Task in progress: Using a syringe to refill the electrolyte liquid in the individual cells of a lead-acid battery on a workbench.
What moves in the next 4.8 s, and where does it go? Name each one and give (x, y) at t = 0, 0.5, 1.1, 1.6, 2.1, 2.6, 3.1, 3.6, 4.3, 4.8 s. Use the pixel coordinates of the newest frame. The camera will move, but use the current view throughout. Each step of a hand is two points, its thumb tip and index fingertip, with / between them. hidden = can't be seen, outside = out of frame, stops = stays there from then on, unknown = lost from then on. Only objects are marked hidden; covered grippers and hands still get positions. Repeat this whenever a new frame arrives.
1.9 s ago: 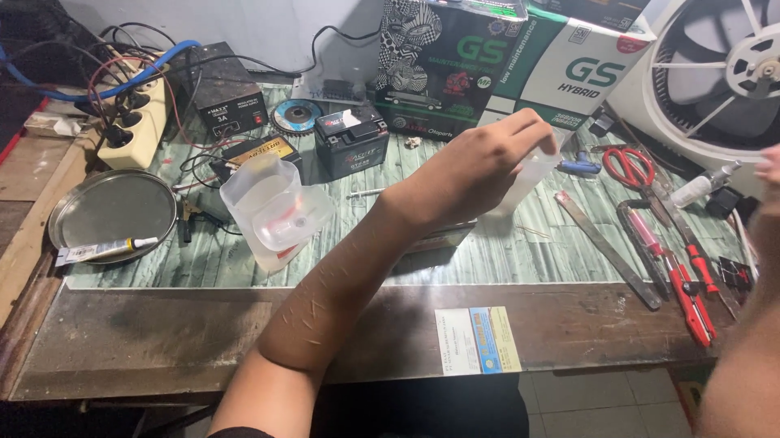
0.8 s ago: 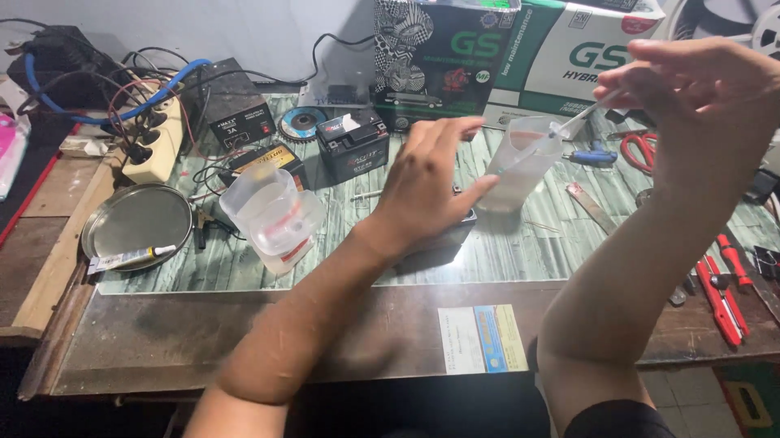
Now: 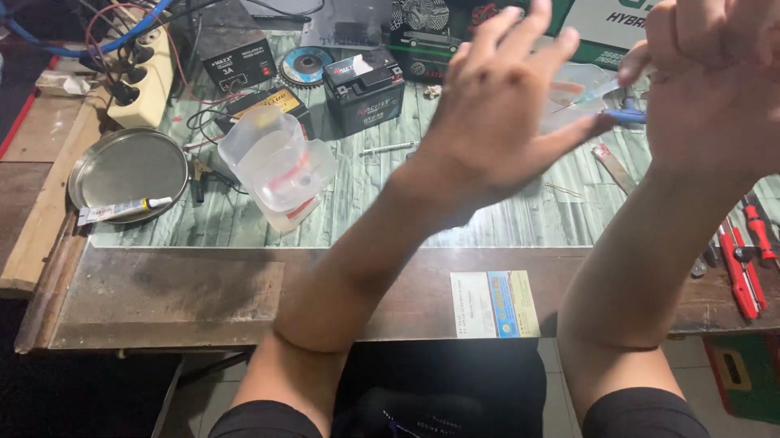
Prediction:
thin clear syringe with white plunger: (688, 39) (688, 30) (653, 44) (567, 82) hidden hidden hidden (468, 137) hidden hidden
left hand: (611, 123)/(574, 30) (564, 79)/outside (531, 59)/outside (510, 33)/(488, 3) (499, 35)/(476, 26) (506, 38)/(483, 32) (510, 38)/(490, 32) (454, 113)/(445, 109) (461, 150)/(453, 151) (457, 139)/(446, 157)
right hand: (774, 47)/(752, 69) outside/(709, 33) (690, 5)/outside (638, 51)/(634, 31) (474, 118)/(452, 103) (453, 121)/(446, 108) (446, 124)/(443, 110) (456, 150)/(461, 129) (450, 135)/(486, 143) (439, 140)/(482, 136)

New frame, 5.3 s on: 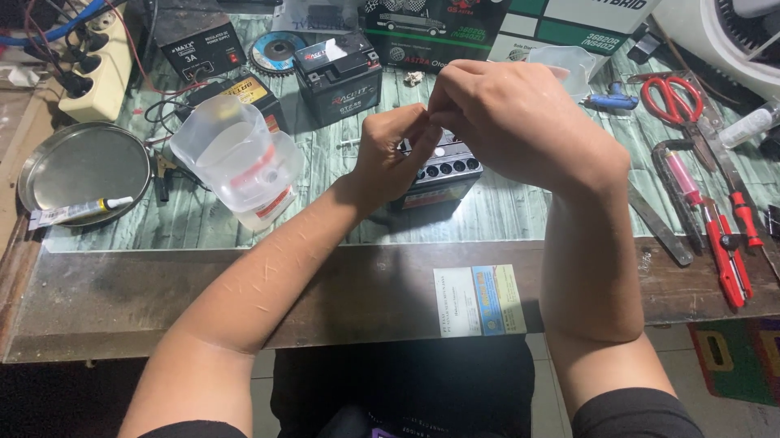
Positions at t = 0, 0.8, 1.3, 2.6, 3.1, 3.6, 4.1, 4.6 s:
left hand: (438, 126)/(423, 148) (432, 124)/(424, 140) (434, 123)/(422, 144) (425, 116)/(444, 129) (443, 130)/(451, 131) (446, 124)/(443, 128) (441, 125)/(452, 122) (444, 126)/(432, 147)
right hand: (433, 110)/(463, 112) (430, 102)/(452, 107) (435, 93)/(452, 102) (446, 100)/(452, 104) (426, 125)/(446, 106) (423, 103)/(476, 116) (426, 97)/(472, 106) (426, 75)/(478, 92)

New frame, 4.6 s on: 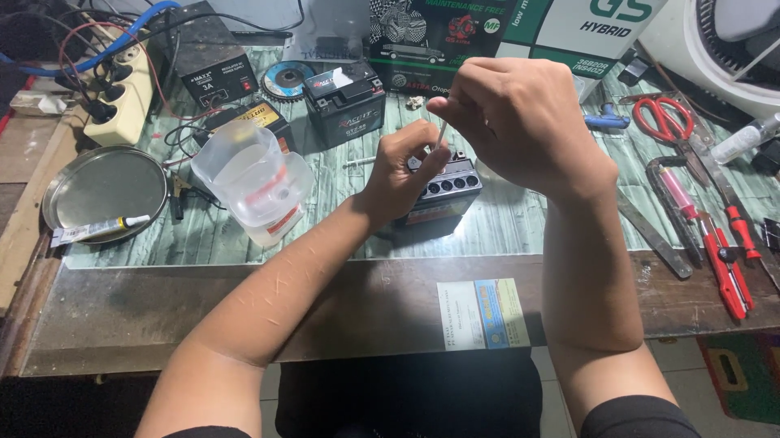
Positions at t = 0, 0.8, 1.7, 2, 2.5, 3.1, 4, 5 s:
thin clear syringe with white plunger: (439, 140) (467, 125) (709, 48) (674, 49) (663, 41) (558, 88) (481, 129) (460, 146)
left hand: (447, 147)/(436, 167) (454, 157)/(458, 166) (468, 166)/(449, 119) (466, 175)/(453, 136) (462, 166)/(451, 140) (413, 111)/(427, 109) (473, 153)/(470, 144) (459, 170)/(448, 173)
right hand: (430, 101)/(478, 116) (494, 58)/(527, 79) outside/(762, 23) outside/(713, 9) outside (571, 52)/(559, 27) (487, 109)/(491, 113) (468, 133)/(474, 123)

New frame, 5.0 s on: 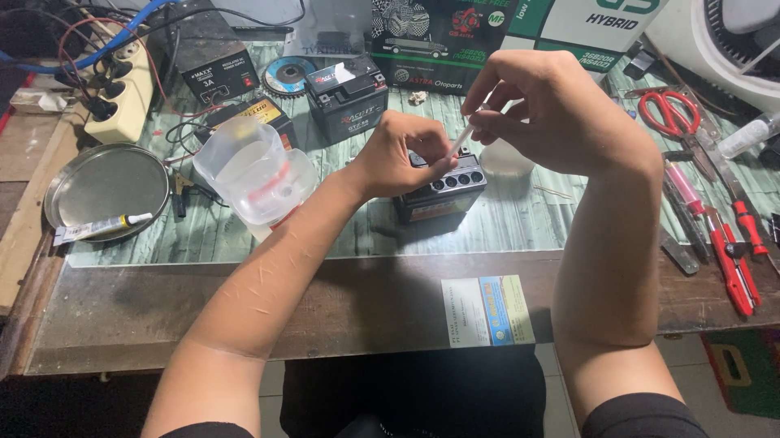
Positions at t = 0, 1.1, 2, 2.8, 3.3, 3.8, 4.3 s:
thin clear syringe with white plunger: (463, 139) hidden (436, 144) (442, 139) (458, 132) (500, 84) (678, 36)
left hand: (463, 163)/(451, 166) (452, 147)/(449, 152) (455, 148)/(446, 157) (451, 147)/(440, 155) (466, 170)/(460, 157) (478, 128)/(476, 132) (469, 123)/(449, 82)
right hand: (472, 125)/(478, 115) (453, 140)/(478, 145) (437, 117)/(483, 133) (444, 92)/(490, 109) (484, 53)/(526, 83) (610, 30)/(489, 129) outside/(729, 42)

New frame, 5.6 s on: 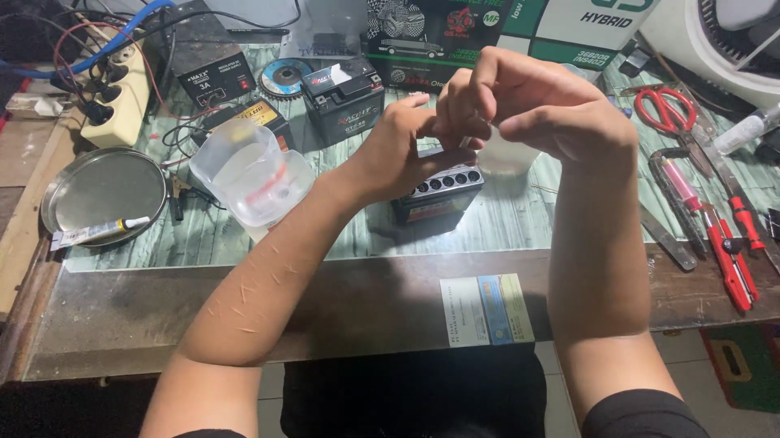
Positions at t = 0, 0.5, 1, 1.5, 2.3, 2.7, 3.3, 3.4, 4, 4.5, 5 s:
thin clear syringe with white plunger: (469, 131) (463, 141) (457, 149) (448, 148) hidden hidden (444, 139) (445, 139) (451, 137) (456, 130) (457, 126)
left hand: (474, 159)/(471, 152) (470, 163)/(457, 169) (474, 176)/(459, 154) (472, 150)/(454, 145) (465, 145)/(447, 157) (461, 142)/(452, 148) (463, 139)/(452, 151) (465, 140)/(453, 150) (458, 142)/(455, 151) stops
right hand: (507, 126)/(493, 116) (475, 115)/(473, 126) (447, 132)/(463, 132) (447, 145)/(470, 135) (455, 127)/(500, 136) (447, 119)/(493, 130) (447, 118)/(497, 122) (446, 117)/(494, 120) (458, 97)/(497, 105) (464, 81)/(503, 96) (478, 69)/(512, 93)

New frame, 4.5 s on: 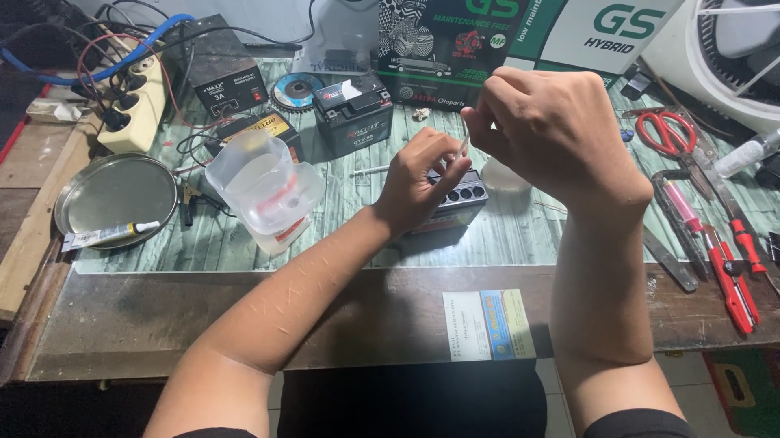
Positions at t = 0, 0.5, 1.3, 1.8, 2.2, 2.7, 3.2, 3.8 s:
thin clear syringe with white plunger: (463, 148) (464, 145) (464, 143) (471, 139) (465, 101) (560, 48) (641, 31) (630, 29)
left hand: (467, 160)/(466, 167) (466, 161)/(463, 168) (464, 161)/(460, 170) (470, 160)/(461, 166) (467, 132)/(472, 135) (467, 130)/(474, 107) (461, 157)/(458, 145) (461, 161)/(455, 154)
right hand: (472, 103)/(510, 118) (487, 92)/(518, 116) (473, 88)/(514, 111) (488, 92)/(526, 106) (459, 125)/(483, 85) (550, 32)/outside (637, 23)/(704, 7) (625, 14)/(673, 1)

